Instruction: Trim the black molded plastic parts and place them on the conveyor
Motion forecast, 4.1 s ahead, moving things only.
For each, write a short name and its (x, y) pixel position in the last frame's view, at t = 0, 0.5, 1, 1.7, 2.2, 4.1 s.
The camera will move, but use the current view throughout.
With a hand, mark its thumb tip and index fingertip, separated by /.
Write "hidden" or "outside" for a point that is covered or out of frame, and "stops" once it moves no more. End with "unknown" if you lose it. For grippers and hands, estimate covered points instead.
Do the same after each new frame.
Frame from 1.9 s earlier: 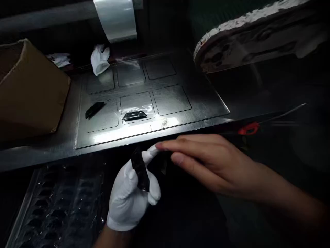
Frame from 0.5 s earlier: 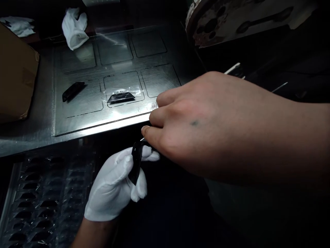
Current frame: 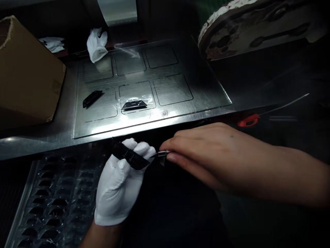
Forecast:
black molded plastic part: (131, 156) (130, 156) (131, 156) (166, 120) (167, 153) (161, 134)
beige-handled trimming knife: (164, 154) (160, 157) (162, 151) (212, 88) stops
red air blow gun: (249, 121) (249, 121) (249, 121) (262, 107) hidden (250, 121)
left hand: (127, 154)/(132, 142) (132, 154)/(132, 142) (136, 157)/(132, 144) (171, 110)/(171, 106) (171, 149)/(168, 145) (156, 130)/(161, 119)
right hand: (173, 157)/(167, 154) (172, 155)/(168, 157) (173, 150)/(167, 150) (226, 117)/(217, 114) unknown

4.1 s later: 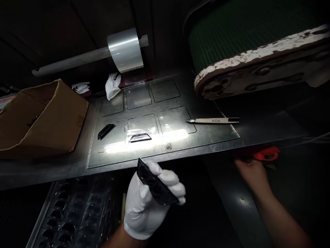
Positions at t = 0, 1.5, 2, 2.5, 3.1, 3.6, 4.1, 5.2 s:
black molded plastic part: (156, 185) (140, 126) stops
black molded plastic part: (140, 138) (140, 138) (140, 138) (140, 138) (140, 138) (143, 155) (122, 207) hidden
beige-handled trimming knife: (214, 121) (214, 121) (210, 120) (140, 124) (208, 118) (201, 118) stops
left hand: (148, 191)/(155, 174) (131, 147)/(132, 135) (122, 143)/(124, 133) (128, 135)/(129, 129) (132, 135)/(133, 129) (141, 164)/(148, 166) (117, 216)/(117, 222) unknown
right hand: (231, 157)/(228, 160) (143, 124)/(149, 125) (207, 123)/(207, 118) (147, 124)/(143, 125) (213, 119)/(203, 113) (192, 169)/(183, 162) (123, 228)/(130, 228) (175, 191)/(171, 191)

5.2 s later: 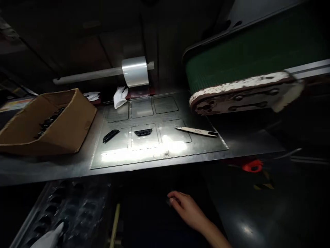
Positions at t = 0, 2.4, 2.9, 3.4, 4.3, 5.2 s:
black molded plastic part: hidden (215, 115) (148, 198) (148, 191) (155, 196) (144, 190)
small black plastic sprue: hidden hidden (160, 197) (159, 189) hidden hidden
right hand: (170, 199)/(166, 200) (256, 118)/(237, 114) (168, 207)/(161, 195) (159, 186)/(158, 193) (170, 204)/(160, 192) (146, 184)/(151, 190)

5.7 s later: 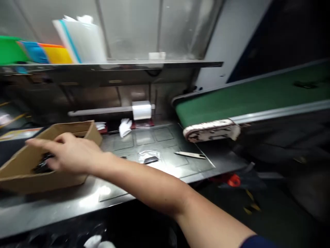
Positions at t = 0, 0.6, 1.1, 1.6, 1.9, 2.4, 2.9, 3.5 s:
black molded plastic part: (168, 202) (168, 195) (176, 206) (176, 215) (174, 213) (178, 217) (176, 215) (172, 211)
beige-handled trimming knife: (190, 154) (188, 165) (179, 203) (180, 216) (182, 229) (178, 200) (179, 193) (178, 213)
right hand: (60, 157)/(45, 142) (190, 165)/(184, 163) (187, 205)/(176, 200) (189, 215)/(179, 213) (192, 227)/(178, 221) (190, 201)/(178, 194) (190, 196)/(184, 193) (189, 211)/(186, 211)

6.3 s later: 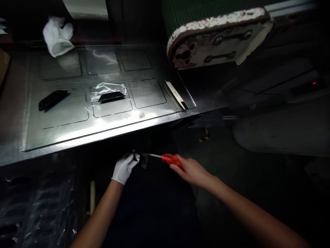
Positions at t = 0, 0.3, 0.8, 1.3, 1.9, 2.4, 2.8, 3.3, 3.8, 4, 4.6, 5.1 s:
black molded plastic part: (112, 96) (112, 96) (112, 96) (112, 96) (112, 96) (117, 95) (113, 104) (114, 114) (116, 124) (117, 129) (114, 129) (114, 129)
black molded plastic part: (135, 156) (134, 157) (122, 160) (125, 141) (106, 82) (113, 61) (124, 76) (108, 113) (110, 118) stops
beige-handled trimming knife: (176, 95) (176, 95) (176, 95) (176, 95) (176, 95) (176, 95) (176, 95) (176, 95) (176, 95) (176, 95) (122, 112) (156, 113)
red air blow gun: (172, 161) (172, 162) (232, 124) (210, 118) stops
clear plastic film strip: (106, 74) (106, 74) (106, 74) (106, 74) (106, 74) (107, 79) (105, 81) (106, 90) stops
left hand: (134, 153)/(135, 153) (135, 159)/(134, 155) (116, 166)/(117, 150) (125, 142)/(122, 128) (105, 111)/(102, 94) (106, 96)/(111, 99) (99, 104)/(108, 110) (109, 140)/(117, 126) (111, 139)/(117, 126) (108, 136)/(112, 124) (93, 123)/(94, 116) (93, 124)/(95, 116)
right hand: (170, 167)/(173, 166) (174, 166)/(175, 164) (219, 124)/(222, 118) (165, 142)/(158, 134) (114, 79)/(118, 83) (119, 56)/(122, 61) (131, 75)/(132, 78) (115, 109)/(120, 110) (116, 114)/(120, 116) (155, 94)/(155, 93) (124, 110)/(117, 106) (161, 107)/(154, 107)

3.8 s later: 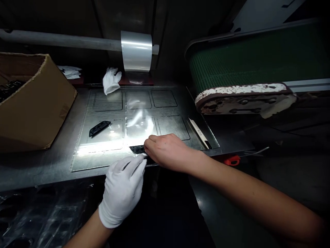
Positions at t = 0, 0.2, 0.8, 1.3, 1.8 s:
beige-handled trimming knife: (200, 133) (200, 133) (151, 146) (180, 149) (190, 126)
left hand: (139, 171)/(148, 160) (139, 169)/(145, 158) (129, 156)/(130, 148) (129, 156)/(131, 148) (143, 166)/(149, 155)
right hand: (148, 149)/(150, 149) (184, 135)/(182, 133) (158, 149)/(151, 143) (190, 149)/(181, 146) (200, 131)/(192, 123)

